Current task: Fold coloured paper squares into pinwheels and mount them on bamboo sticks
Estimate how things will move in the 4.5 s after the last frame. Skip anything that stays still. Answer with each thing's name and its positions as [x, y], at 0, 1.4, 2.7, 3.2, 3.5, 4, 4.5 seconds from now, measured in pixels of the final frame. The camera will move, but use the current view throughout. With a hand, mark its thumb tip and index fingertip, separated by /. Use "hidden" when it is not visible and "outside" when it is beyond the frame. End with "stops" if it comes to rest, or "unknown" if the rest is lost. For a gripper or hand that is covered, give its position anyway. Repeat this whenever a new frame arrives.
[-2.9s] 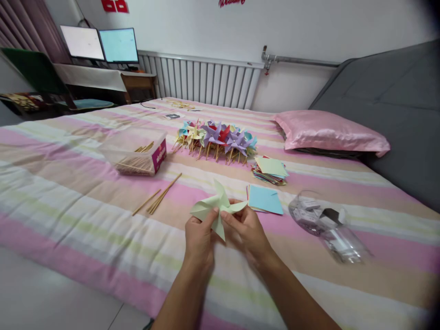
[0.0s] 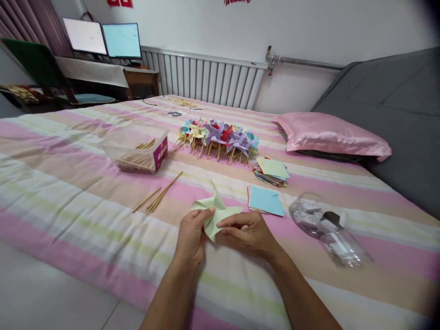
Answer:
light green paper pinwheel: [215, 213] [220, 207] hidden hidden hidden [222, 205] [208, 208]
left hand: [218, 209]/[212, 215] [225, 209]/[223, 213] unknown
right hand: [221, 232]/[216, 228] [226, 213]/[226, 217] [322, 253]/[318, 244] [366, 257]/[353, 250] [372, 260]/[361, 257] [268, 210]/[264, 213] [233, 202]/[227, 201]

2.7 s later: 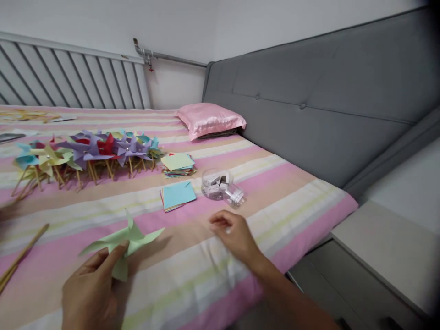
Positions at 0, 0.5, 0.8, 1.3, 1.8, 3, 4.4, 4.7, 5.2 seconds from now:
light green paper pinwheel: hidden hidden hidden [111, 248] [95, 264] [92, 266] [69, 268] stops
right hand: [211, 225]/[209, 220] [243, 203]/[238, 203] [245, 203]/[241, 205] [165, 218]/[162, 224] [139, 228]/[131, 232] [137, 234]/[130, 234] [78, 274]/[73, 280] [79, 275]/[77, 279] [84, 276]/[74, 283]

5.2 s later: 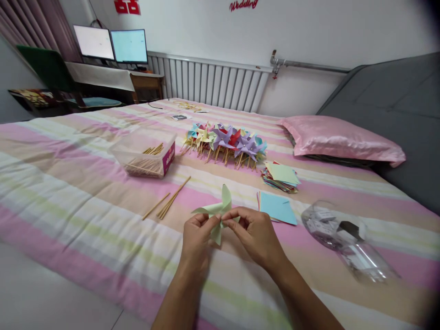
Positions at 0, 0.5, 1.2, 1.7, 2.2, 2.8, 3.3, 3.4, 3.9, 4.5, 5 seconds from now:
left hand: [224, 215]/[218, 222] [223, 214]/[220, 221] [224, 214]/[221, 221] [223, 214]/[220, 224] [225, 216]/[222, 225] [223, 214]/[221, 223] [225, 214]/[222, 212] [224, 214]/[223, 214] [224, 215]/[223, 222] [227, 216]/[226, 220] [227, 216]/[226, 223]
right hand: [226, 221]/[221, 221] [226, 219]/[222, 220] [226, 217]/[224, 221] [226, 216]/[225, 220] [226, 215]/[226, 219] [225, 214]/[230, 196] [224, 215]/[221, 217] stops

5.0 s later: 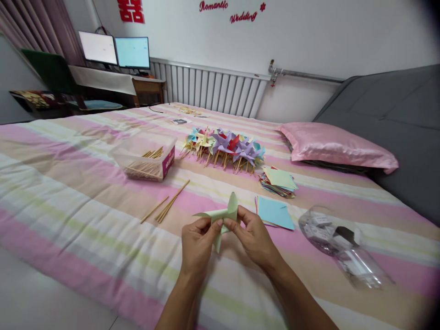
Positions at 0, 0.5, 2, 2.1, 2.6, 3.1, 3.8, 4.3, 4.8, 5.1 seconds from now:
light green paper pinwheel: [224, 214] [225, 215] [230, 222] [230, 221] [232, 219] [234, 219] [254, 212] [292, 190] [358, 180] [362, 178]
left hand: [226, 220]/[225, 227] [226, 220]/[227, 218] [235, 230]/[234, 225] [236, 229]/[234, 224] [234, 226]/[231, 223] [234, 226]/[232, 224] [221, 224]/[224, 222] [196, 205]/[202, 212] [207, 205]/[209, 211] [211, 205]/[212, 212]
right hand: [225, 219]/[223, 222] [225, 218]/[223, 220] [229, 230]/[229, 228] [229, 229]/[229, 228] [231, 227]/[227, 224] [231, 225]/[228, 222] [247, 215]/[244, 214] [290, 194]/[288, 189] [354, 179]/[353, 188] [356, 179]/[356, 185]

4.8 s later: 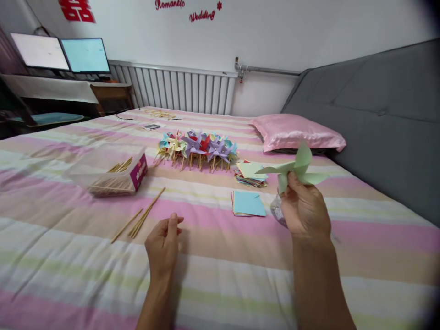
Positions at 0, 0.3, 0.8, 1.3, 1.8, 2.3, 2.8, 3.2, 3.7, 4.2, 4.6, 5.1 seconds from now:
light green paper pinwheel: [292, 171] [296, 168] [285, 173] [271, 178] [261, 180] [270, 178] [246, 184] [232, 192] [231, 193] [223, 209] [209, 236] [207, 233]
bamboo stick: [149, 210] [149, 210] [149, 210] [149, 214] [151, 214] [201, 215] [208, 235] [206, 233] [193, 246] [198, 219] [195, 227] [199, 229]
left hand: [175, 214]/[182, 220] [179, 213]/[185, 219] [180, 218]/[185, 223] [132, 232]/[136, 223] [131, 234]/[135, 232] [168, 224]/[173, 223] [172, 234]/[179, 229] [197, 233]/[196, 223] [194, 235]/[198, 237] [196, 225]/[199, 221] [191, 233]/[197, 228] [192, 240]/[195, 235]
right hand: [288, 171]/[291, 177] [291, 170]/[295, 174] [278, 175]/[286, 177] [266, 182]/[275, 186] [257, 184]/[263, 184] [264, 181]/[269, 179] [245, 187]/[250, 183] [230, 195]/[234, 192] [229, 195]/[232, 193] [218, 213]/[217, 209] [213, 229]/[209, 231] [211, 225]/[208, 228]

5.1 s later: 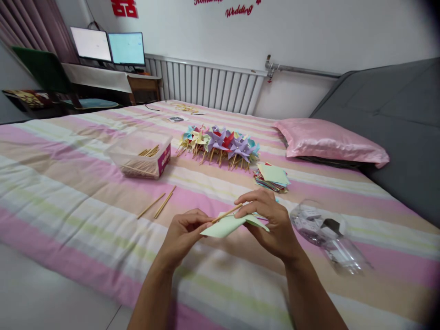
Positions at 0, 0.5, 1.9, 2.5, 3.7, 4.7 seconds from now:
light green paper pinwheel: [234, 223] [232, 223] [233, 226] [235, 226] [233, 224] [257, 201]
bamboo stick: [218, 219] [220, 219] [221, 220] [221, 221] [222, 223] [232, 214]
left hand: [216, 227]/[218, 223] [211, 232]/[217, 230] [214, 231]/[220, 225] [215, 231]/[221, 225] [219, 232]/[221, 237] [221, 222]/[223, 230]
right hand: [238, 216]/[236, 218] [239, 218]/[237, 219] [244, 220]/[237, 221] [245, 218]/[240, 221] [250, 216]/[249, 220] [256, 201]/[260, 184]

